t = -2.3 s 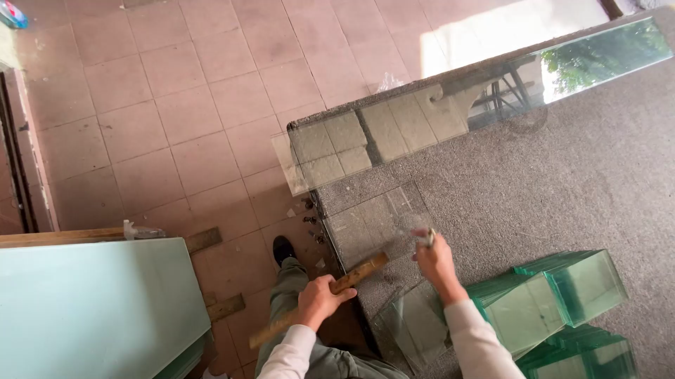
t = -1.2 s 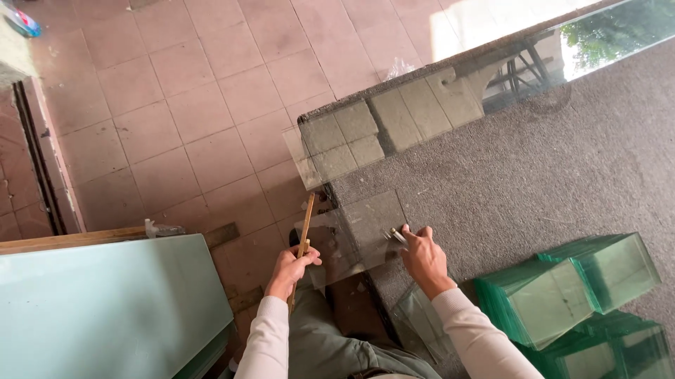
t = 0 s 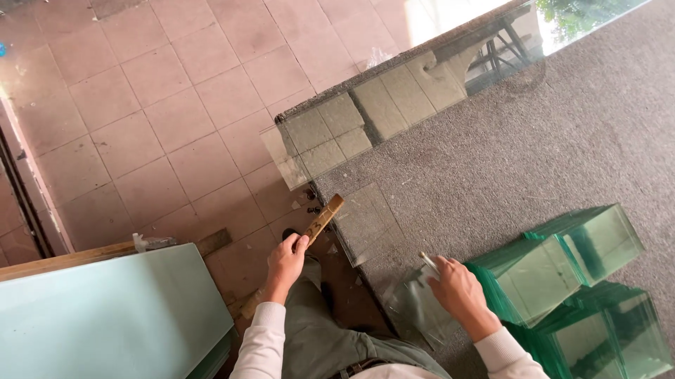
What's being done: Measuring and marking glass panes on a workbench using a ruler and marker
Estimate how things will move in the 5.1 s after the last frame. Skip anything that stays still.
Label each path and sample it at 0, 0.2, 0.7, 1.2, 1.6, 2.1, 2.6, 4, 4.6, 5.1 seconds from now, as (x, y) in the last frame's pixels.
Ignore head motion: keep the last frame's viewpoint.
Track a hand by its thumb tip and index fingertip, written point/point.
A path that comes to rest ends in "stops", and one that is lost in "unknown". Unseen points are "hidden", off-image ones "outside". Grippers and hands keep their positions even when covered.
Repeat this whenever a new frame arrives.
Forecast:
wooden ruler gauge: (293, 255) (295, 239) (294, 220) (295, 220) (296, 221) (297, 218) (297, 215) (313, 246) (199, 353) (112, 363)
pen-shaped metal glass cutter: (430, 263) (405, 212) (380, 202) (420, 193) (409, 187) (394, 195) (390, 199) (398, 236) (395, 334) outside
small clear glass pane: (366, 223) (366, 223) (357, 218) (359, 217) (359, 217) (359, 217) (359, 217) (352, 232) (227, 329) (259, 341)
left hand: (306, 235)/(305, 246) (318, 218)/(312, 231) (320, 203)/(314, 212) (322, 205)/(314, 215) (323, 206)/(315, 215) (324, 203)/(316, 213) (325, 201)/(317, 211) (329, 256)/(327, 258) (222, 357)/(225, 362) (143, 377)/(147, 377)
right hand: (431, 282)/(432, 262) (395, 230)/(403, 210) (372, 220)/(385, 196) (405, 182)/(402, 180) (390, 174)/(384, 178) (372, 186)/(374, 187) (371, 187)/(376, 188) (384, 257)/(386, 260) (384, 361)/outside outside

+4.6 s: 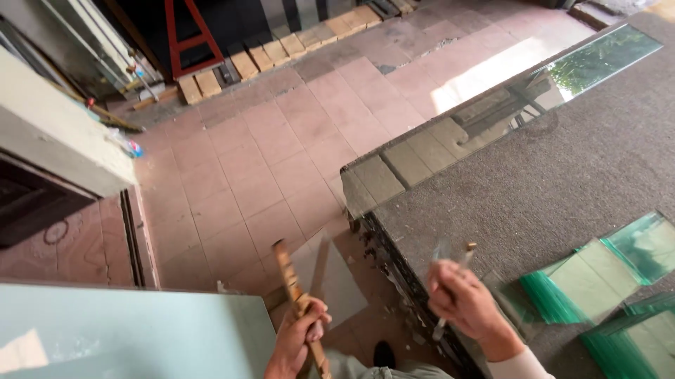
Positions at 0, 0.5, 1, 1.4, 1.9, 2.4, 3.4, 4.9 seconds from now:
wooden ruler gauge: (302, 308) (241, 319) (328, 327) (413, 311) (444, 230) (437, 204) stops
pen-shaped metal glass cutter: (454, 292) outside outside outside stops
small clear glass pane: (325, 282) (346, 300) (366, 317) (471, 336) (507, 304) hidden hidden hidden
thin pile of small glass panes: (508, 305) (508, 305) (508, 305) (508, 305) (508, 305) (478, 305) (489, 295) outside
left hand: (321, 304)/(323, 311) (261, 326)/(263, 330) (351, 340)/(351, 348) (447, 332)/(441, 337) (471, 240)/(464, 233) (476, 323)/(465, 338) (466, 317)/(448, 295) (451, 321)/(468, 315)
right hand: (443, 270)/(437, 289) outside outside (488, 331)/(479, 316) (518, 306)/(510, 295) (485, 306)/(509, 273) (507, 314)/(516, 300) outside

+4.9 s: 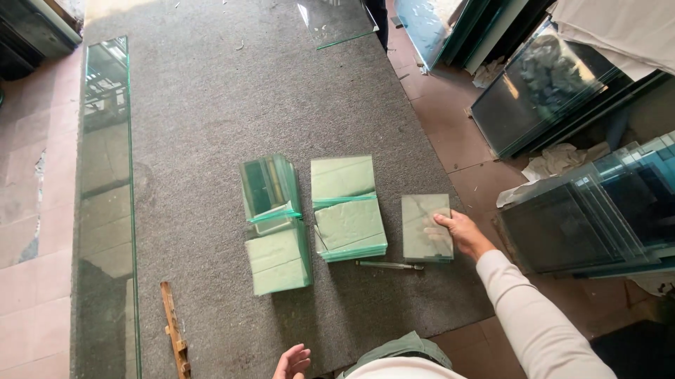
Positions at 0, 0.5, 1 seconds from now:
left hand: (300, 373)/(301, 347) (393, 294)/(405, 269) (425, 216)/(400, 220)
right hand: (434, 217)/(430, 214) (448, 216)/(461, 206) (427, 219)/(444, 222)

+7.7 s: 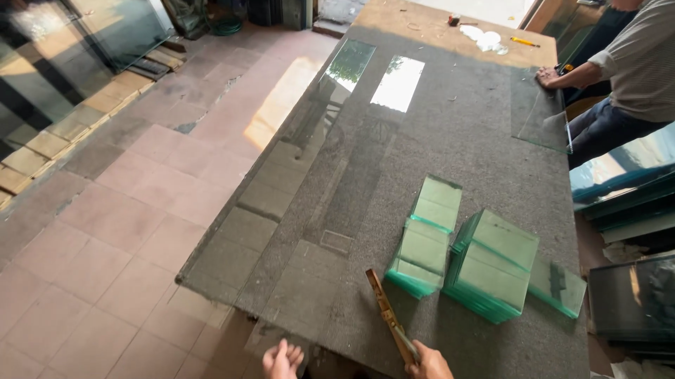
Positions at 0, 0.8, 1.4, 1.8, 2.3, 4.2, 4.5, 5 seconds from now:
wooden ruler gauge: (394, 325) (397, 345) outside outside hidden outside outside outside
pen-shaped metal glass cutter: (407, 345) (416, 362) outside outside hidden (383, 370) (403, 356) (379, 317)
left hand: (281, 342)/(280, 348) (336, 377)/(341, 374) outside outside unknown
right hand: (407, 366)/(410, 345) outside/(415, 378) outside outside (199, 309)/(208, 312) (395, 368)/(385, 364) (421, 352)/(404, 349) (394, 309)/(374, 310)

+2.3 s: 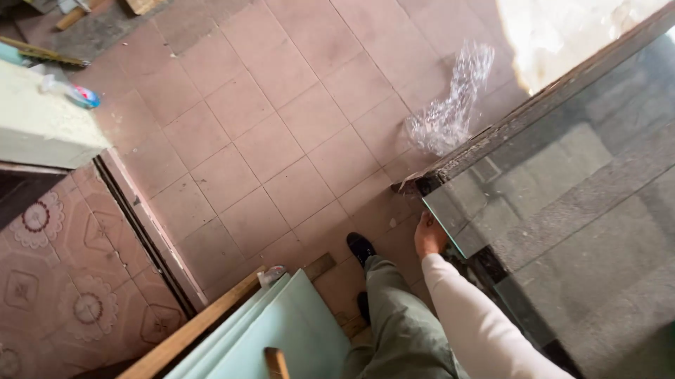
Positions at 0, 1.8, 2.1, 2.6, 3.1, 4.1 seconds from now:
wooden ruler gauge: hidden outside outside (498, 350) (492, 317) (518, 277)
right hand: (428, 212)/(429, 216) outside outside outside outside outside

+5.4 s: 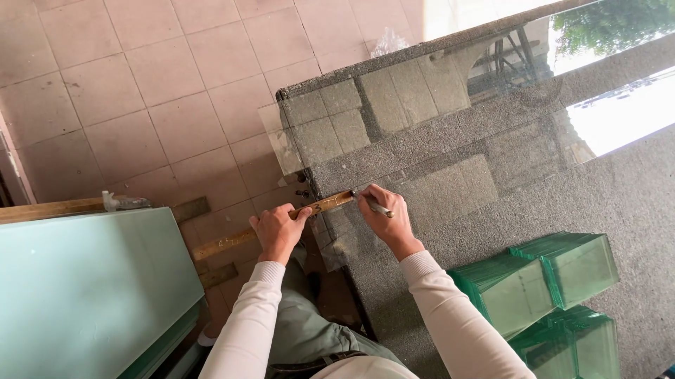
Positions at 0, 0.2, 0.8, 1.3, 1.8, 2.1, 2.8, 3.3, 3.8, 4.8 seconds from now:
wooden ruler gauge: (274, 225) (274, 225) (298, 286) (304, 245) (252, 278) (285, 294) (331, 240) (325, 254) (331, 234) (305, 234)
pen-shaped metal glass cutter: (376, 206) (372, 206) (400, 285) (434, 349) (407, 363) (395, 354) (450, 349) (446, 346) (410, 284) (399, 291)
long clear glass strip: (506, 163) (506, 163) (506, 163) (506, 163) (506, 163) (506, 163) (503, 169) (510, 161) (509, 180) (514, 177)
small clear glass pane: hidden hidden hidden hidden hidden (356, 340) (429, 342) (425, 343) hidden hidden
left hand: (307, 209)/(295, 220) (307, 210)/(295, 220) (334, 269)/(319, 278) (321, 256)/(310, 253) (275, 268)/(275, 269) (304, 302)/(301, 307) (342, 248)/(338, 247) (339, 235)/(337, 235) (347, 226)/(348, 219) (323, 225)/(319, 215)
right hand: (359, 200)/(360, 199) (356, 200)/(360, 201) (384, 266)/(386, 272) (421, 341)/(413, 346) (410, 371)/(392, 362) (384, 363)/(383, 354) (449, 367)/(453, 365) (446, 360)/(449, 364) (399, 278)/(391, 271) (386, 274)/(375, 274)

